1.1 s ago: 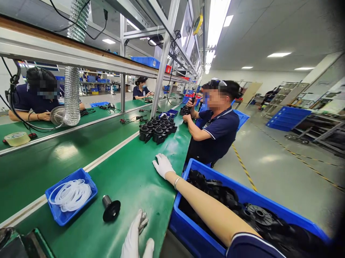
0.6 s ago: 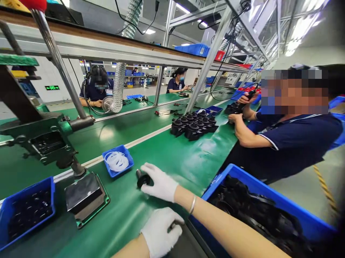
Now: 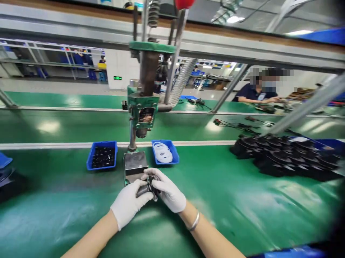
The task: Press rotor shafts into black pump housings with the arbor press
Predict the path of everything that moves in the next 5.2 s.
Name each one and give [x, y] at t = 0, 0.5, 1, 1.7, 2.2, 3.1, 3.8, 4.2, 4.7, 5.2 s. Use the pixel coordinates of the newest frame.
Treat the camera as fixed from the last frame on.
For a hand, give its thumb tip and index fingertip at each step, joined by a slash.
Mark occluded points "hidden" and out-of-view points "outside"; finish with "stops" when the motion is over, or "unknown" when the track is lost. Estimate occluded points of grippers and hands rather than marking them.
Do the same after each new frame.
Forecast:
rotor with black disc impeller: [149, 188] [147, 188] [147, 187] [148, 188] [147, 195] [151, 193] [148, 190] [151, 185] [152, 184] [150, 189]
small black bushing: hidden hidden hidden hidden hidden hidden hidden [127, 168] [134, 178] [135, 181]
left hand: [154, 194]/[152, 188] [143, 191]/[143, 186] [143, 190]/[144, 185] [142, 187]/[143, 187] [142, 186]/[139, 196] [122, 185]/[119, 191] [100, 157]/[100, 156] [125, 172]/[125, 164] [133, 172]/[138, 176] [136, 177]/[138, 179]
right hand: [152, 183]/[145, 174] [149, 181]/[145, 176] [150, 180]/[146, 174] [153, 176]/[148, 175] [151, 200]/[148, 188] [156, 198]/[156, 190] [156, 195]/[154, 186] [158, 189]/[160, 180] [160, 187]/[162, 179] [160, 197]/[162, 188]

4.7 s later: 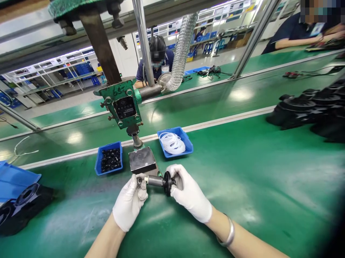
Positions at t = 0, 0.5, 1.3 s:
left hand: [136, 175]/[145, 176] [139, 179]/[145, 180] [141, 182]/[141, 169]
right hand: [170, 187]/[171, 177] [172, 198]/[170, 189] [170, 195]/[171, 187]

